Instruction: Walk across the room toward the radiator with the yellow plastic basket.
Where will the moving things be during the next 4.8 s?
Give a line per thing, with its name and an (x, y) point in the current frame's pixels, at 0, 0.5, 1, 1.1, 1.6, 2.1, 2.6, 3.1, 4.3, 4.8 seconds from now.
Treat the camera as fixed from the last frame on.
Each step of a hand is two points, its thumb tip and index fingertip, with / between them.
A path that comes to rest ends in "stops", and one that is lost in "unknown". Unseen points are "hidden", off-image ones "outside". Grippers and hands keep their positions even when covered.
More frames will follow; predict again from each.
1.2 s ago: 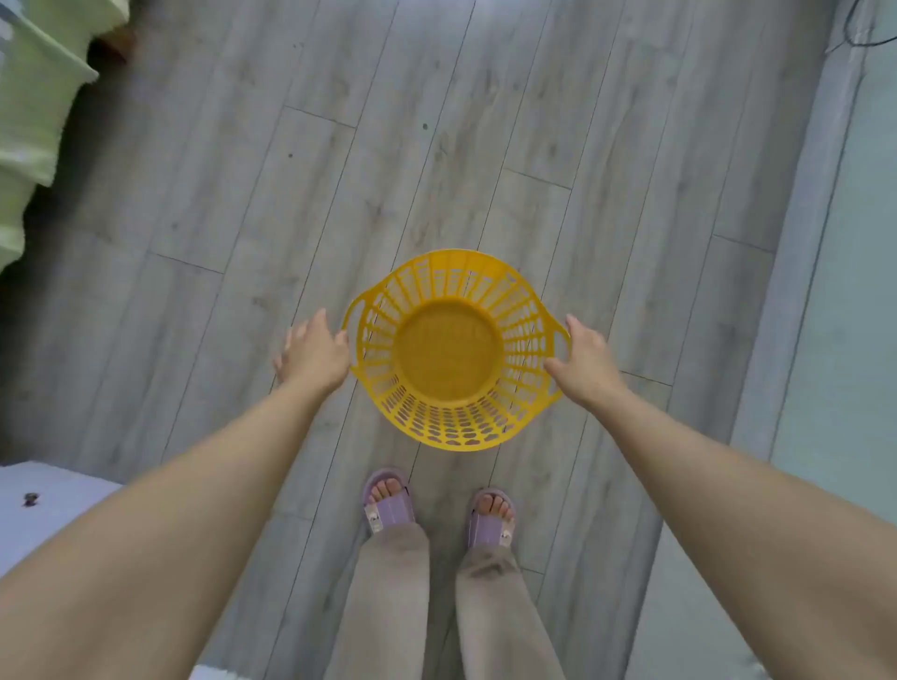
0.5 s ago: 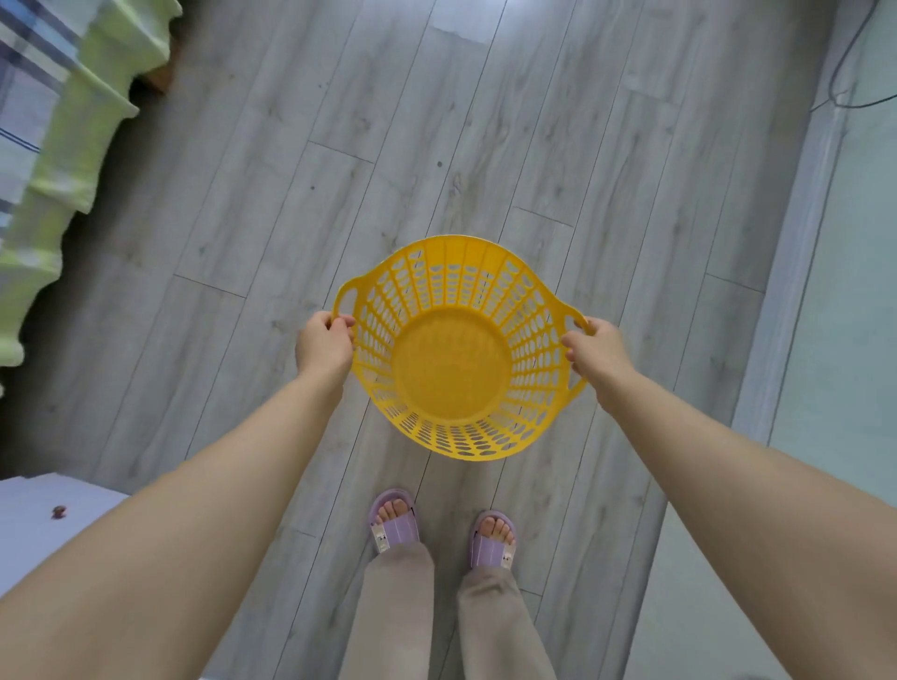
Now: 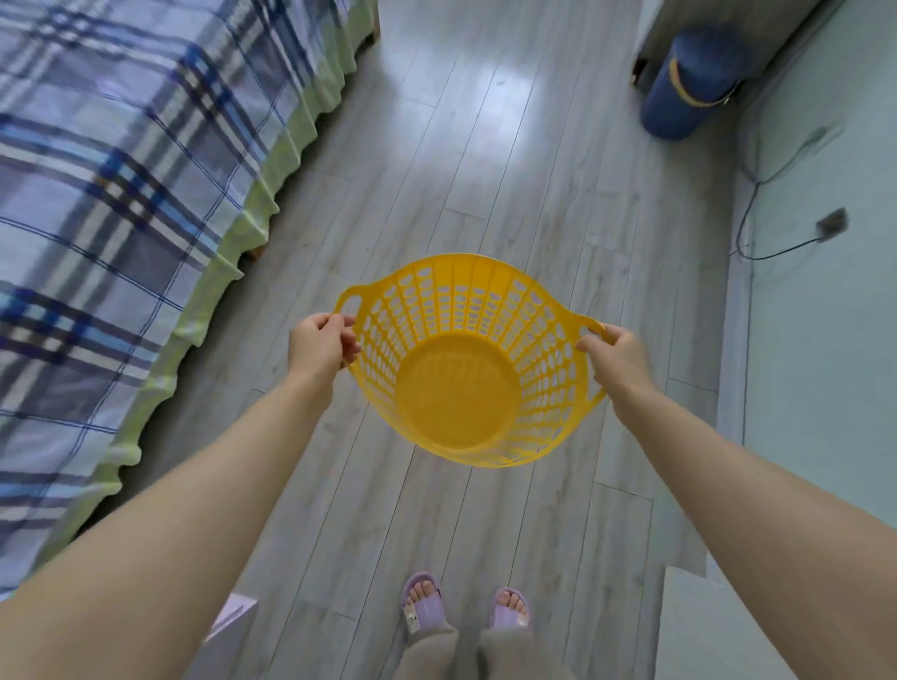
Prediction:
yellow plastic basket: (464, 365) (507, 130) outside outside outside outside outside outside outside outside
left hand: (337, 320)/(356, 322) (302, 13)/(343, 58) outside outside outside outside outside outside outside outside
right hand: (578, 339)/(573, 329) (659, 83)/(643, 85) outside outside outside outside outside outside outside outside

